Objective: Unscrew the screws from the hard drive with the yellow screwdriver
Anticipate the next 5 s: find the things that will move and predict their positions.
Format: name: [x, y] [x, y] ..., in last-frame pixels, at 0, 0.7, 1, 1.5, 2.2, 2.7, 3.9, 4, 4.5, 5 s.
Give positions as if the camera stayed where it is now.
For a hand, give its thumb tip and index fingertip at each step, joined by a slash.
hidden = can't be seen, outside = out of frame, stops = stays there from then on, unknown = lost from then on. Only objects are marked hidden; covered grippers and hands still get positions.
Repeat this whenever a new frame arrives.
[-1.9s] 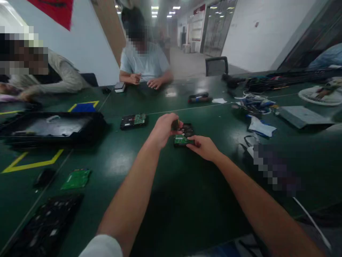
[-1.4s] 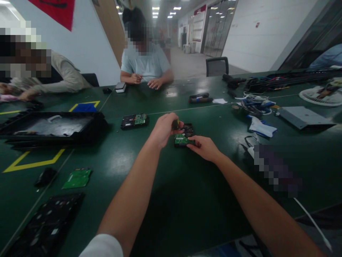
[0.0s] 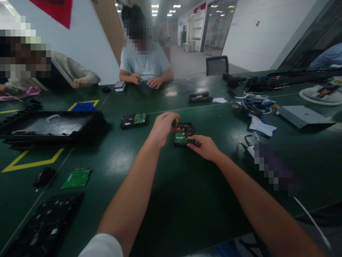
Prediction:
right hand: [188, 144]/[188, 139] [189, 144]/[188, 139] [188, 144]/[188, 139] [189, 144]/[189, 138] [189, 144]/[188, 138] [189, 145]/[188, 138] [203, 134]/[203, 136] [201, 134]/[200, 135] [181, 140]/[182, 141] [183, 138]/[183, 140]

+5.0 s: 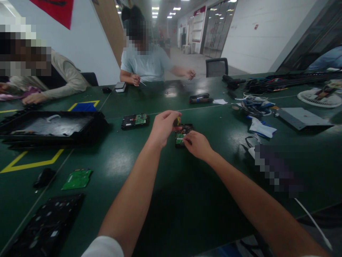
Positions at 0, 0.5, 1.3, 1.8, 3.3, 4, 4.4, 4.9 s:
yellow and black screwdriver: [176, 122] [174, 122] [174, 123] hidden [161, 134] stops
left hand: [181, 112]/[183, 115] [176, 111]/[177, 113] [177, 112]/[178, 115] [174, 125]/[175, 126] [179, 145]/[179, 139] [178, 145]/[179, 140] [178, 145]/[179, 140] [178, 146]/[176, 135]
right hand: [185, 139]/[185, 141] [191, 137]/[191, 133] [191, 139]/[193, 133] [187, 144]/[187, 138] [181, 132]/[180, 133] [178, 132]/[178, 134] [177, 133]/[178, 134] [182, 131]/[181, 132]

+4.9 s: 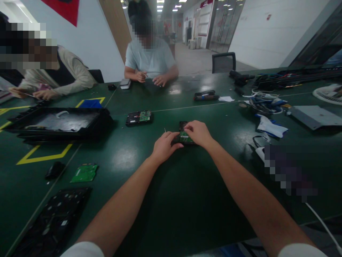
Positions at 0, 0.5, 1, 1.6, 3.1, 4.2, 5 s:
yellow and black screwdriver: [165, 131] [163, 130] [160, 130] [162, 130] [186, 135] [209, 132] [215, 123]
left hand: [182, 144]/[180, 133] [167, 131]/[169, 129] [171, 136]/[175, 133] [172, 137]/[176, 133] [181, 139]/[183, 128] [168, 130]/[167, 128] [187, 149]/[187, 138]
right hand: [186, 129]/[185, 130] [175, 139]/[175, 141] [182, 135]/[182, 135] [181, 136]/[182, 137] [191, 136]/[186, 133] [205, 135]/[205, 135] [207, 129]/[214, 117]

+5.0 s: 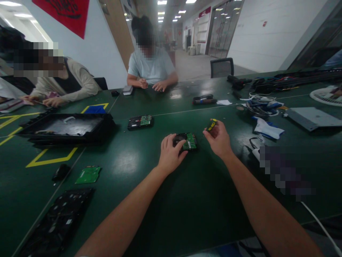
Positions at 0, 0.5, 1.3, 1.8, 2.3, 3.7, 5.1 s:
yellow and black screwdriver: [211, 126] [207, 126] [206, 126] [204, 127] stops

